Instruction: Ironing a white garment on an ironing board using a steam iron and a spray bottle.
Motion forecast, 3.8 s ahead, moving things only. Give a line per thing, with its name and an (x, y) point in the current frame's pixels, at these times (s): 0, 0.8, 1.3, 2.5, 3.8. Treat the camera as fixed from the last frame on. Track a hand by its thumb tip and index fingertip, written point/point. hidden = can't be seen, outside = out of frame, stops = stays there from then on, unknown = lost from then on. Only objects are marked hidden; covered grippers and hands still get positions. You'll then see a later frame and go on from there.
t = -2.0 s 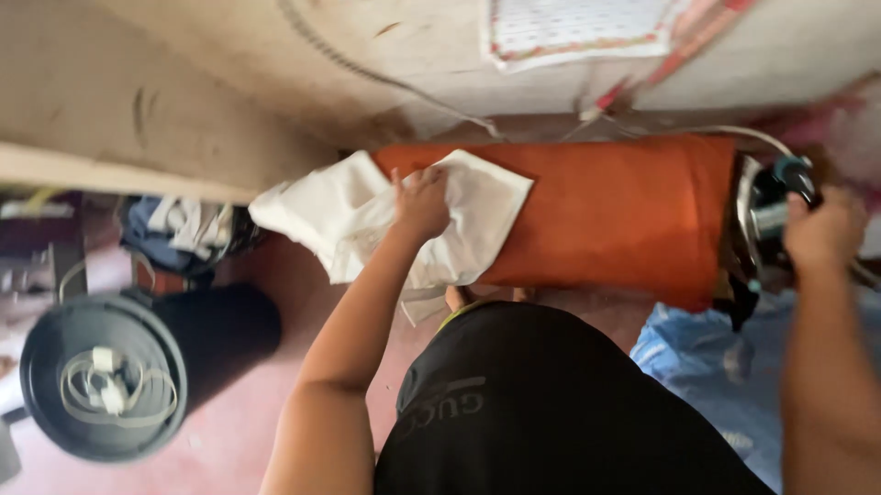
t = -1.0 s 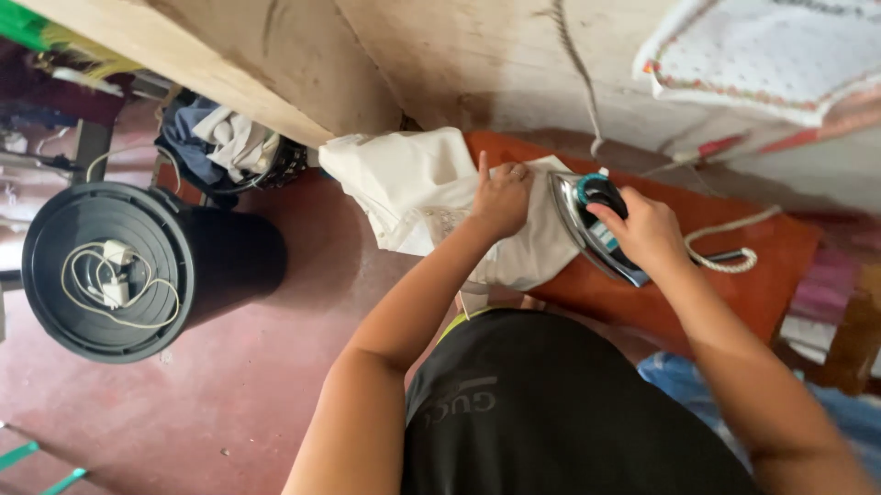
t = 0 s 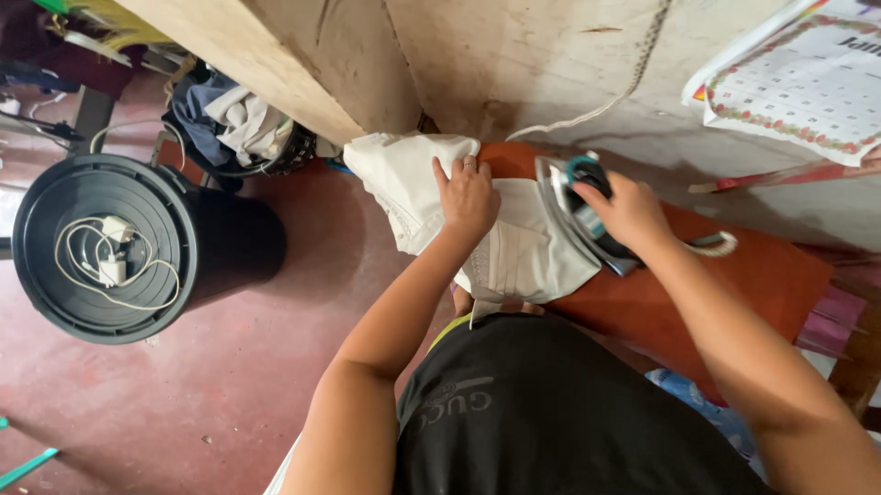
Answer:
black and teal clothes iron: (586, 212) (582, 199) (585, 200) (578, 222) (614, 211)
left hand: (490, 192)/(483, 178) (474, 296)/(468, 274) (500, 298)/(484, 291) (593, 302)/(594, 282) (592, 309)/(594, 281)
right hand: (578, 186)/(605, 195) (561, 167)/(591, 179) (565, 167)/(592, 177) (554, 212)/(591, 205) (589, 185)/(626, 188)

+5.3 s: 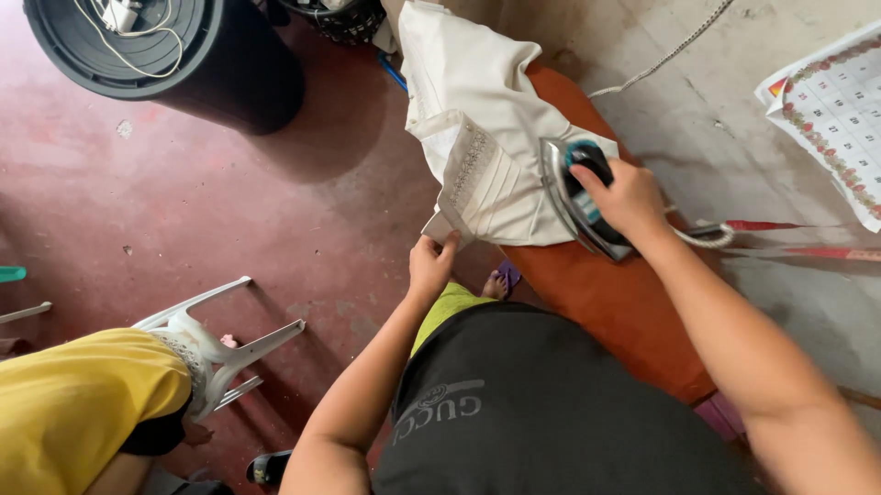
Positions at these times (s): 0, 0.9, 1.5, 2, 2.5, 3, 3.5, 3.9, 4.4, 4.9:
black and teal clothes iron: (589, 197) (578, 232) (586, 242) (579, 233) (561, 235) (599, 221) (603, 203) (601, 209) (609, 197) (604, 169)
white embroidered shirt: (485, 132) (501, 135) (502, 132) (502, 129) (500, 132) (500, 132) (491, 128) stops
left hand: (459, 237)/(451, 233) (455, 222)/(450, 225) (456, 218)/(449, 220) (458, 214)/(449, 215) (460, 211)/(449, 207) (461, 213)/(450, 212) (432, 201)/(404, 185) (558, 108)/(562, 91) (543, 108)/(532, 95) (542, 109)/(530, 99)
right hand: (574, 170)/(610, 189) (556, 238)/(588, 233) (564, 244)/(591, 243) (560, 226)/(592, 233) (544, 241)/(575, 243) (595, 192)/(617, 214) (601, 168)/(616, 194) (608, 168)/(616, 200) (624, 154)/(625, 189) (625, 132)/(626, 173)

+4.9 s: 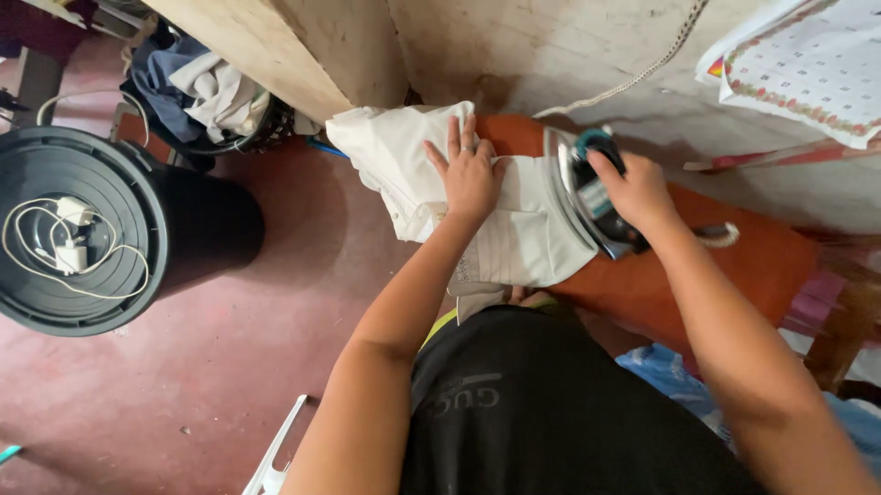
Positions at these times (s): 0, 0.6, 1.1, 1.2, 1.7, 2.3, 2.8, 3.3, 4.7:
black and teal clothes iron: (592, 193) (587, 185) (580, 187) (580, 182) (601, 199) (630, 207) (638, 210) (612, 174) (612, 270)
left hand: (506, 163)/(490, 160) (506, 166)/(489, 161) (506, 167)/(489, 162) (507, 167)/(489, 162) (573, 256)/(575, 249) (589, 302)/(582, 265) (578, 301)/(574, 272) (583, 305)/(574, 277) (523, 293)/(500, 291)
right hand: (595, 156)/(613, 185) (585, 156)/(607, 181) (581, 154)/(604, 179) (578, 148)/(601, 173) (593, 167)/(622, 187) (617, 178)/(647, 188) (621, 184)/(652, 192) (594, 141)/(626, 158) (593, 276)/(627, 261)

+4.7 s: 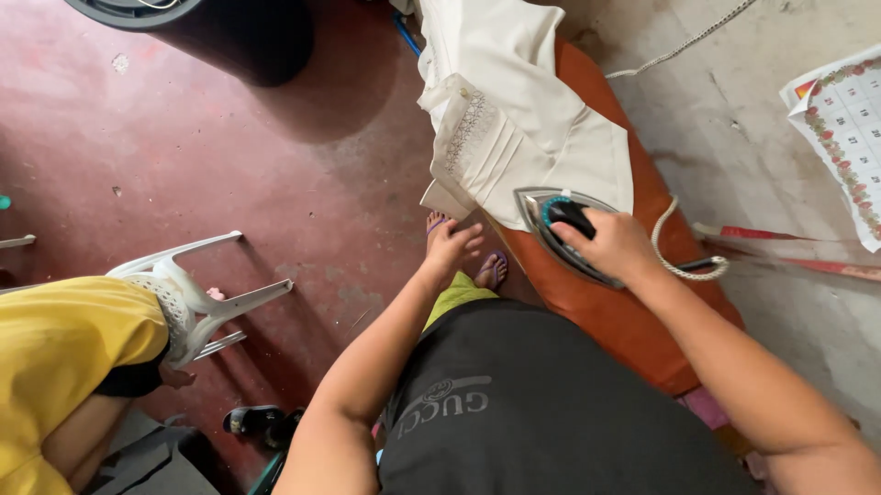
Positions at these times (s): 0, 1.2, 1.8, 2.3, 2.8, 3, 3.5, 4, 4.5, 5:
black and teal clothes iron: (573, 235) (557, 246) (548, 234) (581, 226) (594, 204) (614, 208) (624, 144) (638, 178) (615, 197) (616, 206)
left hand: (483, 226)/(465, 221) (501, 196)/(502, 204) (497, 206)/(495, 217) (498, 195)/(502, 208) stops
right hand: (554, 227)/(589, 238) (548, 230)/(565, 237) (530, 230)/(562, 238) (563, 222)/(599, 232) (591, 182)/(613, 205) (616, 174)/(634, 198) (631, 102)/(649, 138) (639, 137)/(661, 172) (614, 162)/(632, 194) (614, 173)/(630, 204)

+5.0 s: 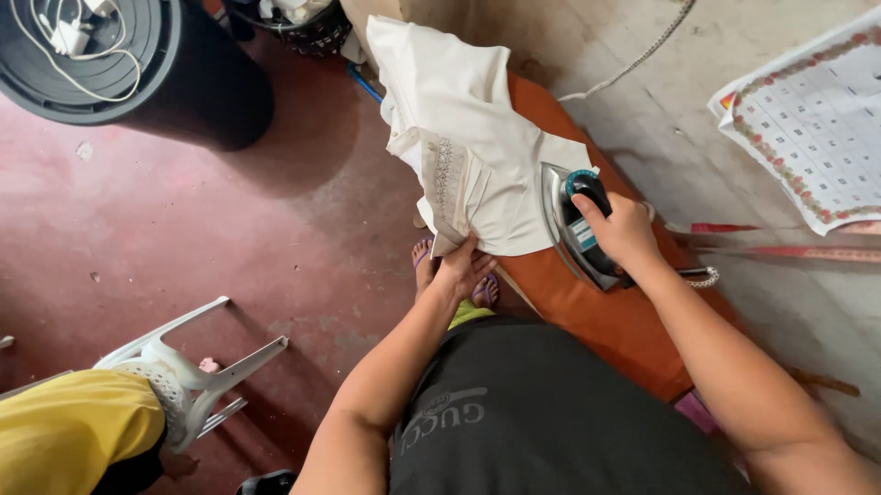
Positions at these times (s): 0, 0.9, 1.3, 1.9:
black and teal clothes iron: (585, 224) (568, 257) (580, 263) (570, 248)
right hand: (577, 194)/(598, 219) (551, 263)/(580, 263) (563, 258)/(595, 262) (555, 237)/(583, 248)

